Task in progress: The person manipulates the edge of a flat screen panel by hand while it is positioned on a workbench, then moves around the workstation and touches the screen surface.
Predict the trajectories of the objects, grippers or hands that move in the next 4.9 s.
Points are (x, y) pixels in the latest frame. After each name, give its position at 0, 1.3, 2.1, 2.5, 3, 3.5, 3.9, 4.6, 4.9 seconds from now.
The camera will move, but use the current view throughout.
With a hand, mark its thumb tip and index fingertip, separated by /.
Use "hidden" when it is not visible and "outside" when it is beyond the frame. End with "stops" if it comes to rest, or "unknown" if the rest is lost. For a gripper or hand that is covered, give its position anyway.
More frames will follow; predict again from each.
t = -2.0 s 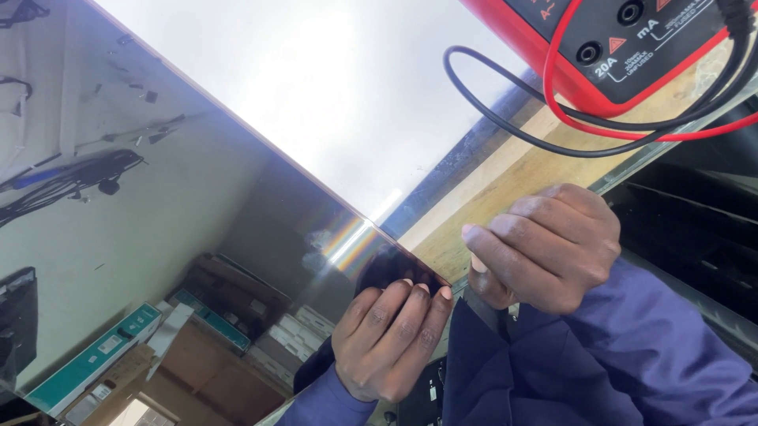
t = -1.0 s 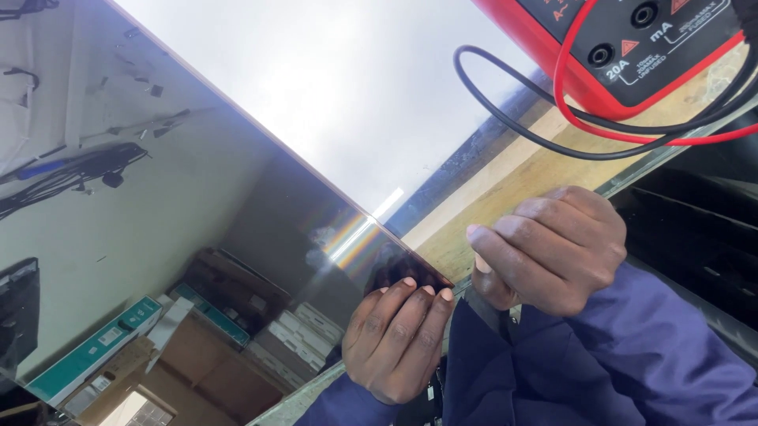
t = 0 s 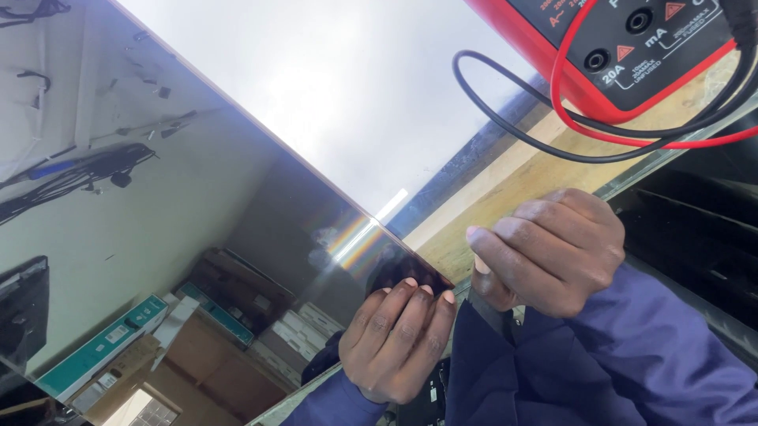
left hand: (446, 285)/(452, 296) (448, 290)/(453, 294) (444, 289)/(449, 302) (440, 289)/(448, 304) (429, 301)/(428, 306) (364, 318)/(371, 311) (347, 322)/(351, 321) (337, 320)/(337, 322) (344, 320)/(349, 320)
right hand: (496, 258)/(470, 230) (492, 260)/(470, 233) (494, 257)/(468, 232) (485, 262)/(467, 233) (475, 259)/(459, 240) (432, 293)/(443, 302) (411, 308)/(430, 306) (423, 308)/(440, 300) (438, 340)/(468, 349)

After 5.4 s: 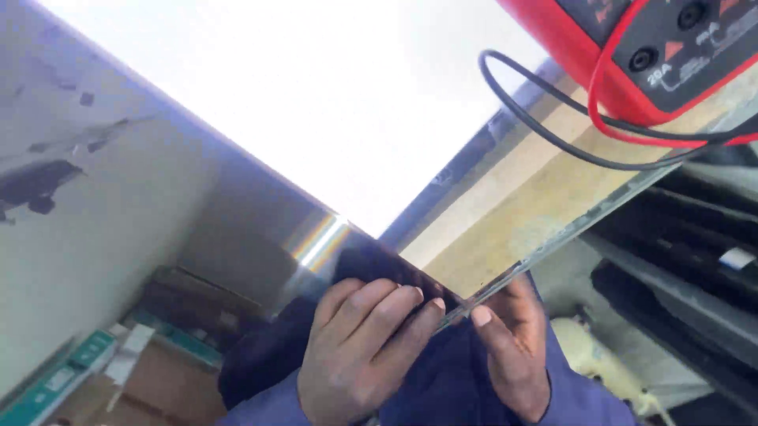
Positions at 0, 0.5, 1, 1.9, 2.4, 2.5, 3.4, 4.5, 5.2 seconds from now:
left hand: (437, 313)/(440, 308) (407, 304)/(434, 305) (411, 300)/(431, 303) (406, 303)/(430, 305) (415, 299)/(431, 304) (406, 300)/(429, 303) stops
right hand: (484, 309)/(473, 268) (457, 305)/(477, 246) (452, 299)/(474, 241) (450, 301)/(479, 239) (450, 305)/(484, 243) (447, 304)/(479, 243) (448, 303)/(483, 243) (450, 303)/(484, 242) (449, 302)/(477, 247)

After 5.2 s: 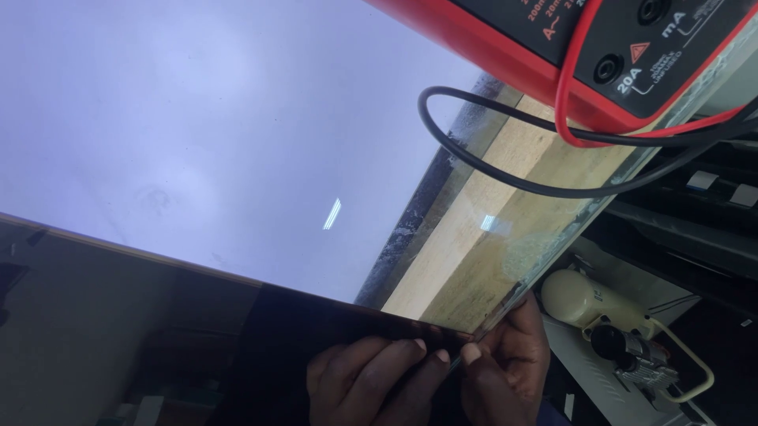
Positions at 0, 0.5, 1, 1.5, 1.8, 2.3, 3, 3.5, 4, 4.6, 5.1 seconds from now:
right hand: (468, 347)/(479, 273) (473, 345)/(487, 265) (465, 349)/(484, 271) (468, 350)/(473, 346) (475, 338)/(472, 346) (489, 358)/(477, 358) (466, 349)/(476, 271) (458, 353)/(483, 272) (466, 353)/(478, 271) (461, 355)/(478, 274) (460, 350)/(480, 270)

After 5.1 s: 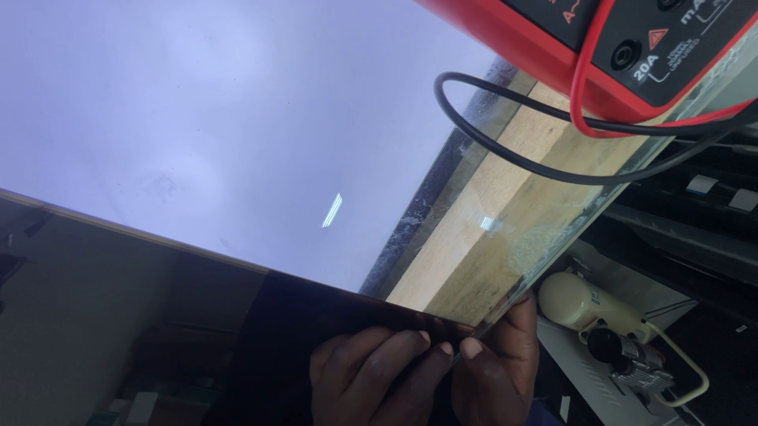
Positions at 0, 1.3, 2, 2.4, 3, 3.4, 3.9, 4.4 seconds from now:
right hand: (468, 342)/(488, 264) (472, 333)/(480, 284) (469, 343)/(486, 280) (469, 340)/(489, 264) (469, 340)/(488, 275) (467, 346)/(486, 258) (481, 343)/(508, 304) (475, 338)/(473, 339)

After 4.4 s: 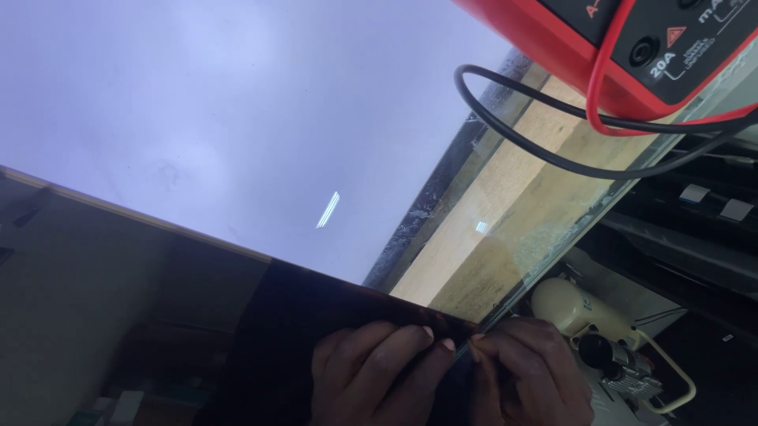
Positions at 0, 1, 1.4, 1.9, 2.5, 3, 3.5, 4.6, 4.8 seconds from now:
left hand: (436, 345)/(454, 347) (438, 345)/(452, 340) (439, 340)/(455, 343) (438, 340)/(454, 343) (437, 342)/(455, 342) (435, 345)/(452, 340) (435, 347)/(446, 343) (478, 384)/(470, 352) (476, 341)/(477, 343)
right hand: (477, 336)/(475, 337) (469, 339)/(485, 340) (470, 339)/(466, 342) (466, 347)/(473, 343) (471, 340)/(470, 343) (472, 336)/(472, 338) (482, 342)/(470, 342) (544, 301)/(548, 256) (545, 295)/(545, 251)

